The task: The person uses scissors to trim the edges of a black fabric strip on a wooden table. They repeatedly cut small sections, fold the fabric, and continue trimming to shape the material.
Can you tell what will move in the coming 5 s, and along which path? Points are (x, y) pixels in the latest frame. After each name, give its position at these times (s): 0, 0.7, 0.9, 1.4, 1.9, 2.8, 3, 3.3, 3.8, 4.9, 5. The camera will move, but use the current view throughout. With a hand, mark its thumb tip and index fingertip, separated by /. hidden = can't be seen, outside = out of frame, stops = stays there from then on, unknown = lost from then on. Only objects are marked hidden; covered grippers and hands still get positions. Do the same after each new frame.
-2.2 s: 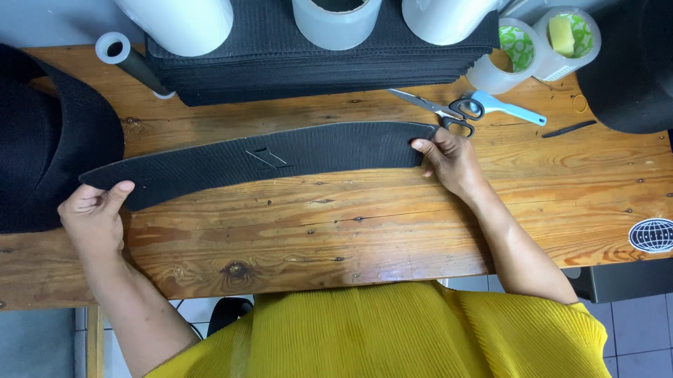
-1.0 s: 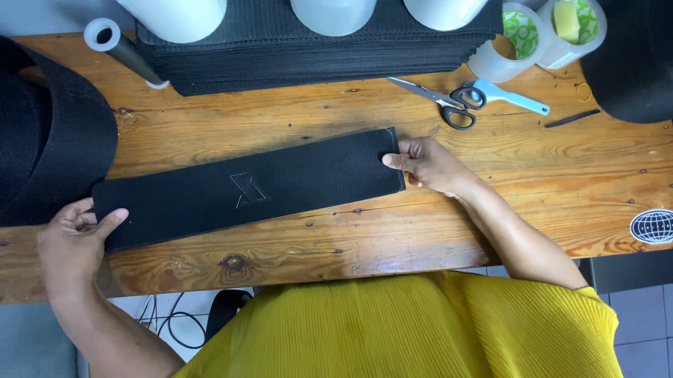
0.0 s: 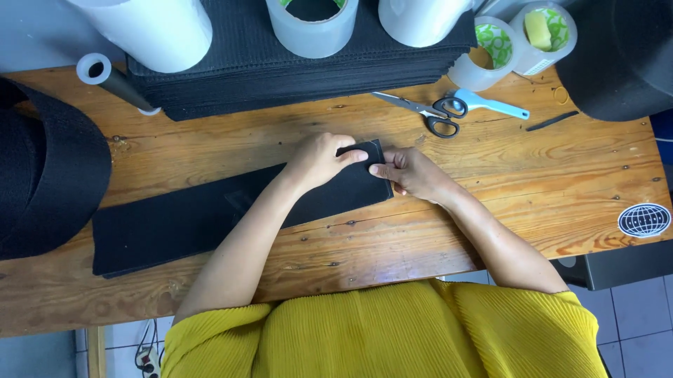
black fabric strip: (240, 207) (237, 203) (237, 203) (235, 202) (232, 201) (222, 205) (209, 210) (199, 212) (194, 213) (178, 213) (179, 213)
black-handled scissors: (423, 109) (423, 109) (423, 109) (423, 109) (423, 109) (423, 120) (422, 125) (401, 139) (367, 182) (342, 147) (340, 148)
left hand: (366, 153)/(354, 150) (363, 147)/(354, 142) (365, 150)/(354, 143) (362, 148)/(351, 140) (359, 151)/(348, 144) (349, 144)/(337, 141) (332, 148)/(322, 143) (320, 135)/(303, 152) (314, 128)/(291, 149) (280, 111)/(277, 121) (280, 110)/(274, 119)
right hand: (374, 172)/(387, 181) (382, 166)/(382, 176) (379, 178)/(387, 184) (376, 179)/(380, 182) (419, 137)/(416, 122) (443, 138)/(448, 120) (440, 142)/(446, 122) (404, 162)/(411, 150) (361, 200)/(377, 209) (342, 165)/(348, 166) (342, 167)/(347, 167)

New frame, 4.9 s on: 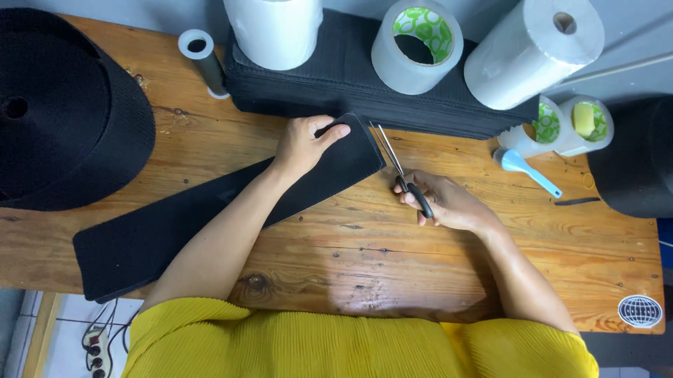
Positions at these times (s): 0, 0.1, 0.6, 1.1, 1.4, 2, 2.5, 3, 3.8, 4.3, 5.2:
black-handled scissors: (403, 176) (400, 177) (397, 186) stops
right hand: (402, 193)/(400, 194) (402, 195)/(398, 195) (393, 205)/(398, 211) (392, 212)/(404, 219) (396, 209)/(406, 217) (392, 208)/(403, 216) (391, 210)/(402, 218) (395, 211)/(405, 215) stops

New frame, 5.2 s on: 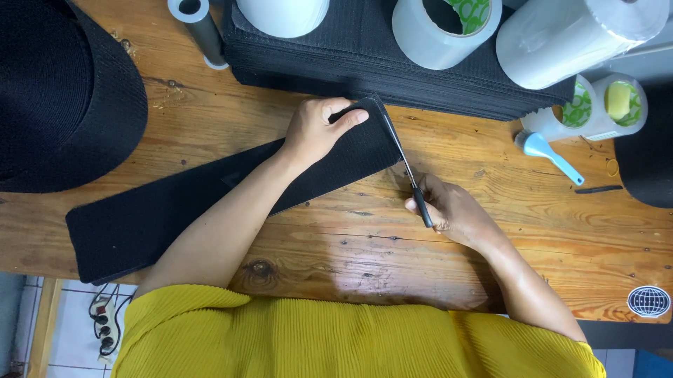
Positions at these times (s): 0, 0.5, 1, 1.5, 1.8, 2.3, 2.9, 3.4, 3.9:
left hand: (366, 110)/(353, 125) (364, 111)/(352, 126) (366, 117)/(355, 129) (363, 116)/(353, 128) (366, 118)/(354, 130) (375, 120)/(364, 136) (376, 121)/(366, 134) (384, 128)/(360, 145) (385, 126)/(357, 146)

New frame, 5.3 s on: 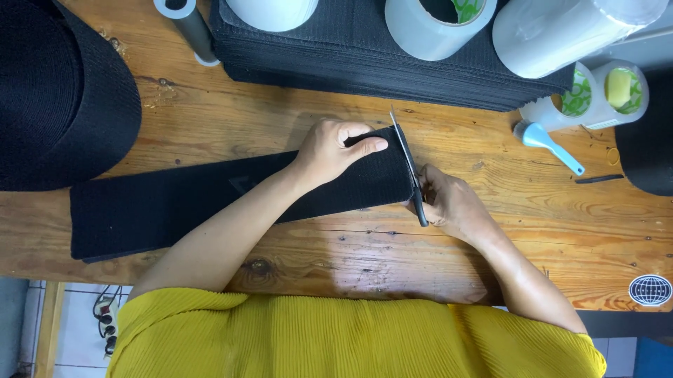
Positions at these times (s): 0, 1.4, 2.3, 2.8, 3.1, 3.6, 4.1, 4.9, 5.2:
black-handled scissors: (412, 173) (411, 172) (411, 171) (411, 169) (410, 169) (410, 168) (410, 169) (449, 159) (447, 149)
left hand: (385, 139)/(362, 155) (389, 141)/(364, 158) (389, 148)/(361, 163) (390, 149)/(364, 162) (388, 151)/(361, 164) (391, 150)/(360, 164) (392, 156)/(357, 166) stops
right hand: (403, 205)/(419, 193) (405, 206)/(423, 194) (403, 201)/(421, 193) (399, 195)/(419, 191) (399, 199)/(418, 191) (400, 200)/(418, 192) (402, 198)/(417, 192) (443, 185)/(450, 179) (423, 181)/(430, 167)

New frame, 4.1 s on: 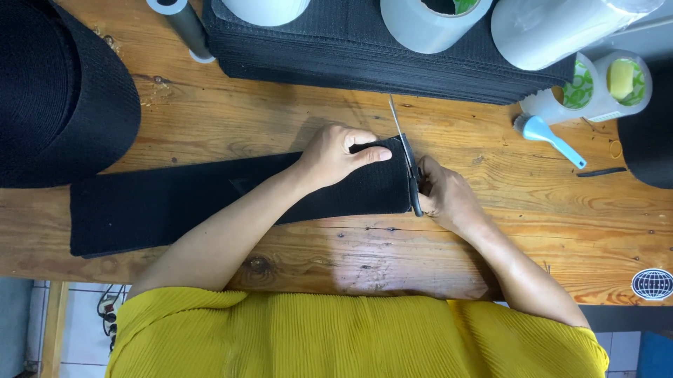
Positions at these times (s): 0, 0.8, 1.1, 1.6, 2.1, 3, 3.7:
black-handled scissors: (409, 165) (448, 154) (446, 144) (431, 145) (421, 152) (432, 163) (420, 163)
left hand: (390, 151)/(355, 162) (394, 152)/(362, 162) (392, 152)/(363, 163) (396, 150)/(377, 158) (395, 152)/(368, 159) stops
right hand: (401, 194)/(416, 188) (442, 181)/(449, 174) (422, 176)/(429, 163) (407, 182)/(414, 161) (402, 181)/(411, 162) (427, 198)/(442, 174) (419, 198)/(433, 174)

